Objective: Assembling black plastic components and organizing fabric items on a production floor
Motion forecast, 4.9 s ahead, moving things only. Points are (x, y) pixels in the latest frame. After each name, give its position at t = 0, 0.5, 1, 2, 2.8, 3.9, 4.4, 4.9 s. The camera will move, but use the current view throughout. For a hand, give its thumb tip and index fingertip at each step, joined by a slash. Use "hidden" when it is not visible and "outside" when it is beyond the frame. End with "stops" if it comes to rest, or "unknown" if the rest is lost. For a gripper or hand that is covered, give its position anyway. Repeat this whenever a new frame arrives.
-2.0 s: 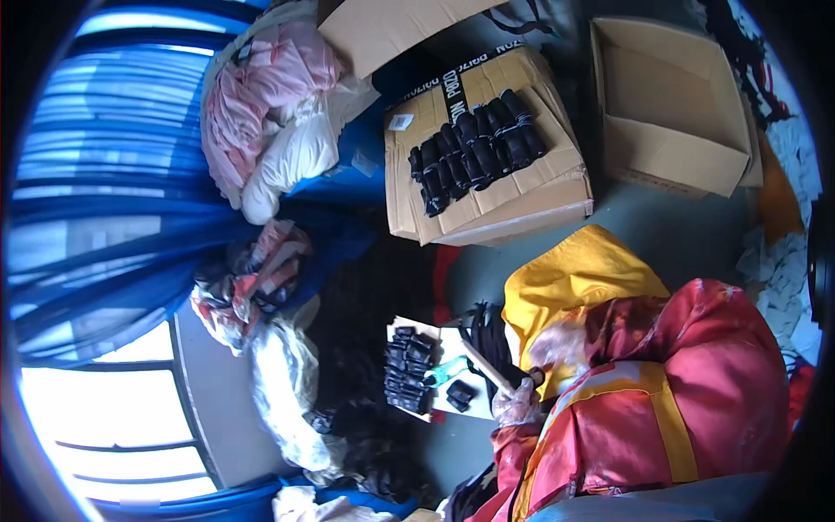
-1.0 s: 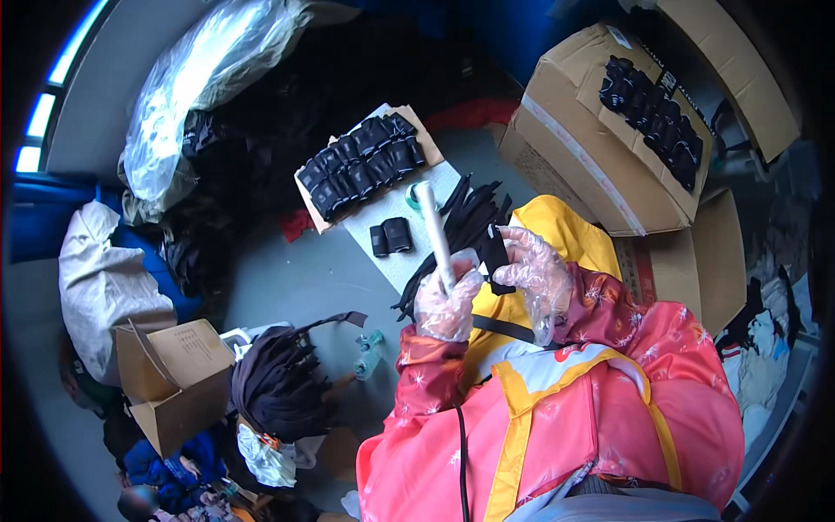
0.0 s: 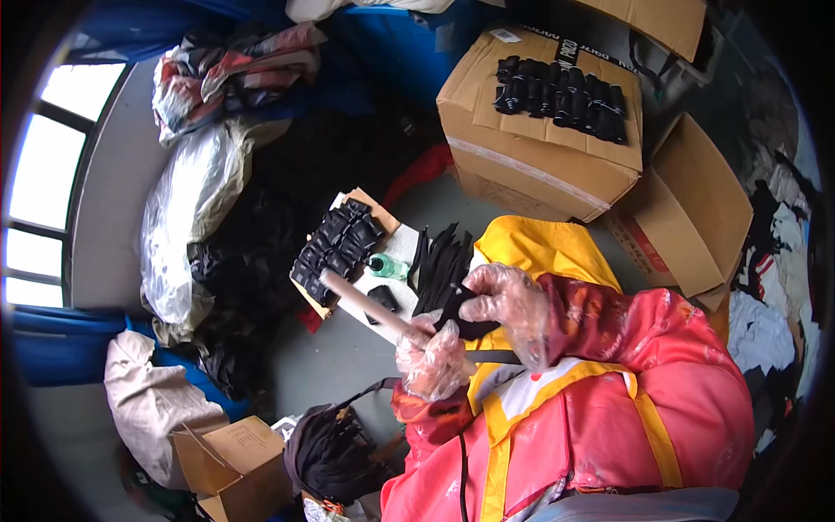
white plastic tube: (376, 309) (476, 285) (517, 281) (529, 272) (526, 283) (518, 277) (532, 267) (539, 264)
black fabric strip: (467, 313) (522, 294) (524, 299) (537, 295) (532, 294) (526, 286) (535, 269) (543, 271)
left hand: (446, 327)/(436, 324) (477, 318)/(471, 302) (504, 295)/(485, 263) (514, 296)/(506, 296) (514, 298)/(504, 295) (511, 295)/(512, 274) (517, 292)/(511, 276) (509, 287)/(530, 253)
right hand: (463, 312)/(463, 296) (521, 277)/(522, 271) (516, 285)/(512, 266) (533, 273)/(528, 255) (539, 260)/(528, 246) (531, 264)/(515, 264) (548, 262)/(535, 240) (552, 265)/(539, 245)

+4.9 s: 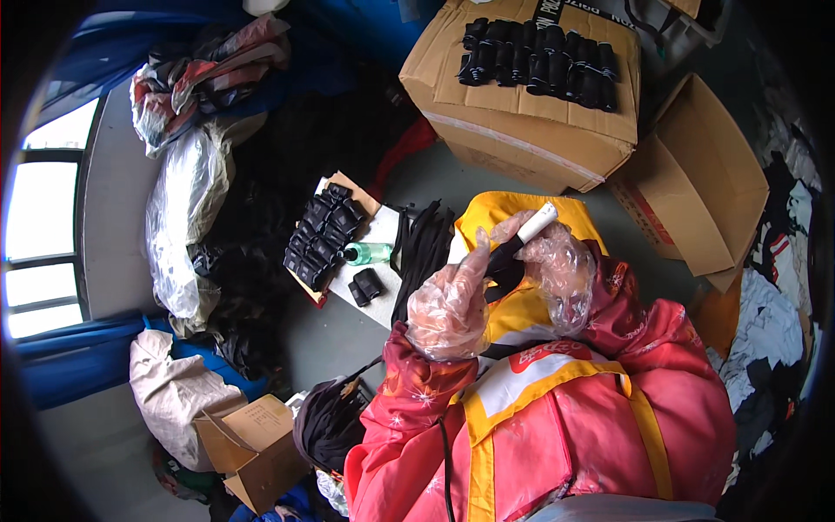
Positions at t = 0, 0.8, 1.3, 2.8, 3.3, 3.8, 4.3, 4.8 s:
white plastic tube: (501, 256) (491, 258) (482, 240) (482, 218) (486, 221) (483, 214) (486, 214) (503, 198)
black fabric strip: (505, 264) (498, 269) (506, 242) (510, 225) (515, 229) (514, 218) (518, 215) (533, 203)
left hand: (469, 281)/(485, 247) (483, 275)/(486, 234) (497, 287)/(485, 255) (491, 246)/(495, 225) (501, 235)/(486, 206) (506, 224)/(489, 194) (493, 224)/(477, 193) (502, 216)/(497, 181)
right hand: (518, 256)/(503, 234) (505, 251)/(502, 239) (520, 217)/(521, 206) (537, 238)/(555, 207) (541, 238)/(545, 199) (532, 215)/(528, 193) (577, 212)/(569, 170) (555, 205)/(551, 176)

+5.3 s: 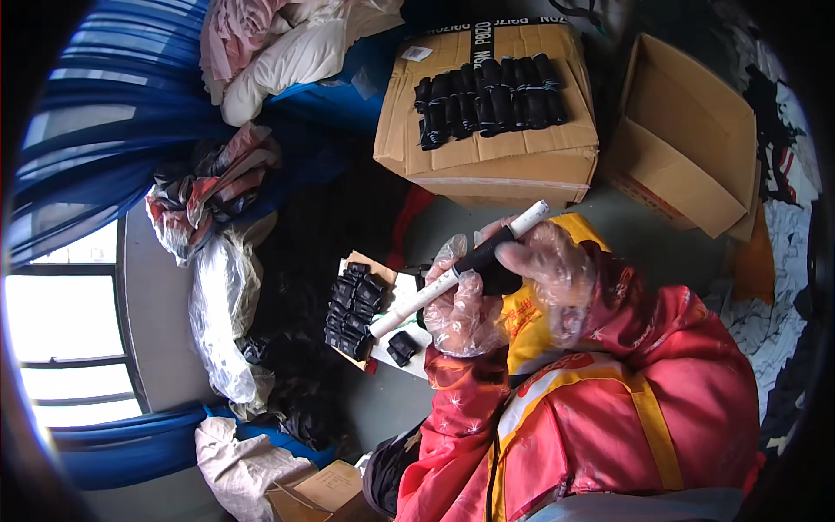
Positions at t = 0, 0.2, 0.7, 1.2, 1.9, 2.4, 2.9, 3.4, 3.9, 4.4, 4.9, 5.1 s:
left hand: (474, 275)/(454, 247) (472, 282)/(450, 254) (479, 284)/(457, 253) (481, 278)/(461, 242) (481, 271)/(469, 245) (468, 274)/(467, 248) (482, 274)/(469, 251) (477, 276)/(462, 253) (483, 276)/(467, 256) (477, 273)/(473, 251) (477, 272)/(479, 249) (474, 271)/(479, 251)
right hand: (507, 256)/(486, 244) (499, 249)/(490, 236) (497, 259)/(492, 225) (498, 241)/(490, 229) (502, 254)/(494, 235) (508, 247)/(497, 233) (504, 245)/(493, 236) (507, 239)/(497, 225) (503, 259)/(495, 233) (509, 247)/(501, 232) (507, 257)/(496, 240) (509, 269)/(491, 232)

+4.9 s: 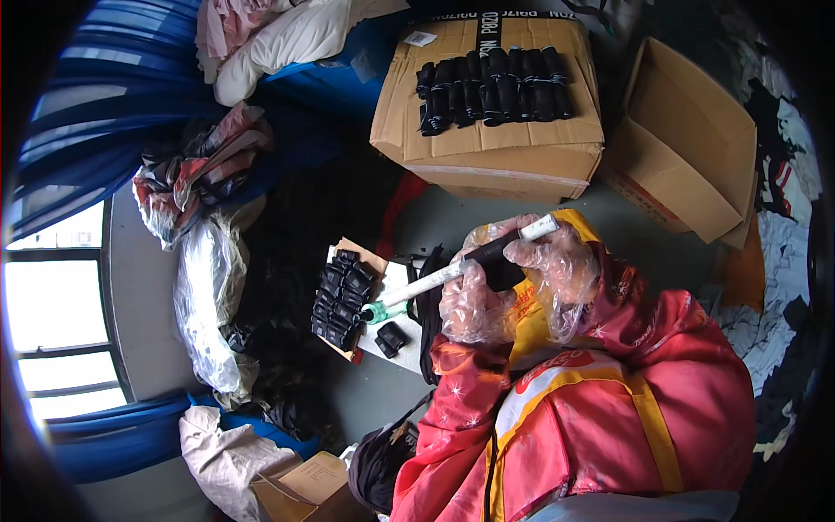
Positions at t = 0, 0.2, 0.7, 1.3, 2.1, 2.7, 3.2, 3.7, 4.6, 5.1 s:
left hand: (480, 267)/(481, 244) (477, 267)/(481, 245) (487, 266)/(480, 243) (480, 264)/(476, 245) (472, 269)/(465, 249) (486, 270)/(472, 247) (492, 270)/(478, 248) (498, 271)/(485, 247) (496, 280)/(478, 251) (496, 272)/(475, 253)
right hand: (512, 254)/(501, 235) (515, 266)/(497, 227) (511, 256)/(500, 233) (515, 255)/(506, 238) (523, 243)/(509, 218) (517, 240)/(507, 215) (514, 257)/(503, 239) (518, 253)/(501, 239) (520, 256)/(510, 241) (514, 246)/(507, 232)

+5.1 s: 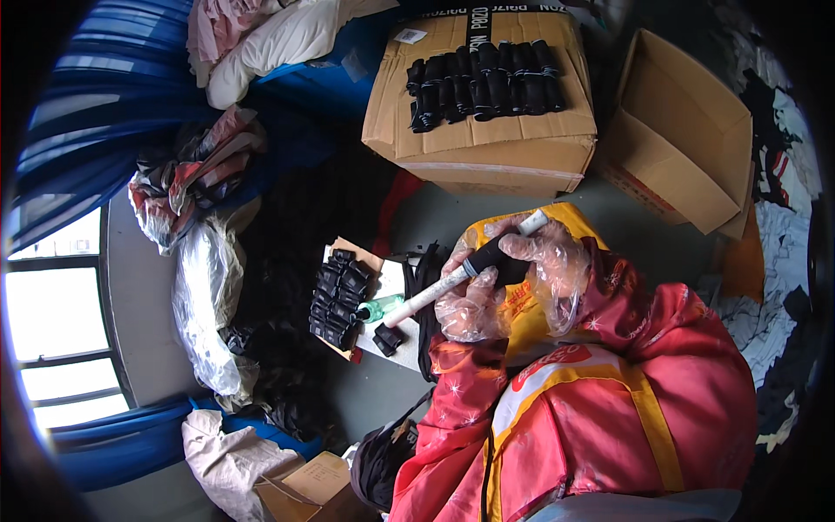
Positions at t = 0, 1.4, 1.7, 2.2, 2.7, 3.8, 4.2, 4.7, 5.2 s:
white plastic tube: (466, 269) (468, 272) (465, 275) (463, 283) (450, 300) (469, 296) (481, 284) (488, 268) (489, 266)
black fabric strip: (496, 256) (493, 262) (490, 263) (493, 263) (486, 280) (481, 281) (487, 278) (494, 263) (494, 260)
left hand: (490, 270)/(469, 251) (484, 274)/(480, 249) (489, 271)/(481, 249) (492, 275)/(473, 257) (466, 286)/(461, 276) (462, 318)/(447, 307) (485, 296)/(475, 270) (492, 277)/(479, 258) (494, 278)/(481, 257)
right hand: (508, 244)/(500, 230) (506, 264)/(495, 240) (505, 248)/(489, 239) (507, 241)/(482, 250) (502, 246)/(492, 241) (484, 268)/(482, 258) (503, 236)/(477, 267) (502, 262)/(488, 256) (506, 256)/(506, 242)

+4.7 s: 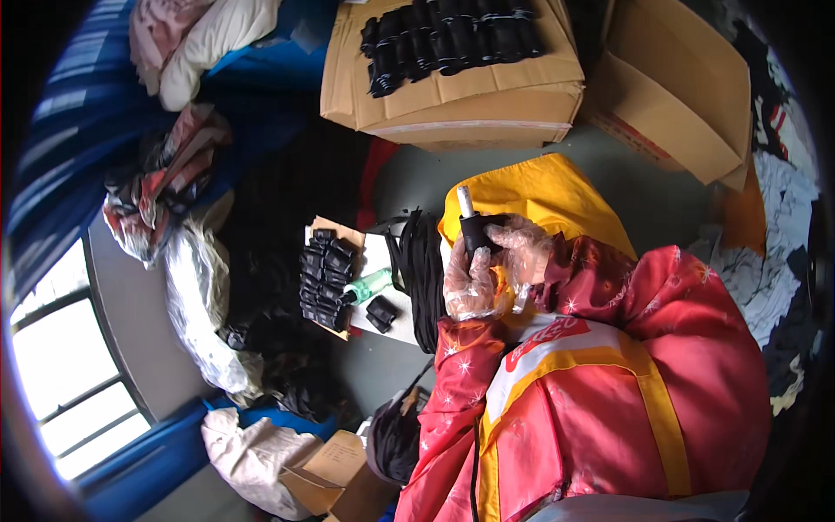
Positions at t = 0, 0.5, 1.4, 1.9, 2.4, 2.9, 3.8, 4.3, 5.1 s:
white plastic tube: (475, 238) (475, 236) (480, 235) (478, 239) (475, 236) (487, 234) (513, 229) (464, 300) (433, 315)
black fabric strip: (480, 232) (480, 229) (484, 223) (480, 230) (475, 231) (489, 229) (516, 220) (565, 145) (444, 279)
left hand: (480, 247)/(465, 227) (481, 249)/(466, 226) (497, 251)/(467, 216) (484, 246)/(469, 231) (485, 247)/(468, 229) (505, 245)/(474, 211) (516, 259)/(496, 226) (468, 332)/(450, 301) (393, 306)/(381, 309)
right hand: (488, 231)/(473, 225) (493, 223)/(492, 207) (484, 216)/(485, 204) (502, 210)/(500, 205) (504, 212)/(472, 233) (501, 214)/(482, 220) (518, 202)/(511, 209) (553, 142)/(545, 142) (441, 279)/(442, 275)

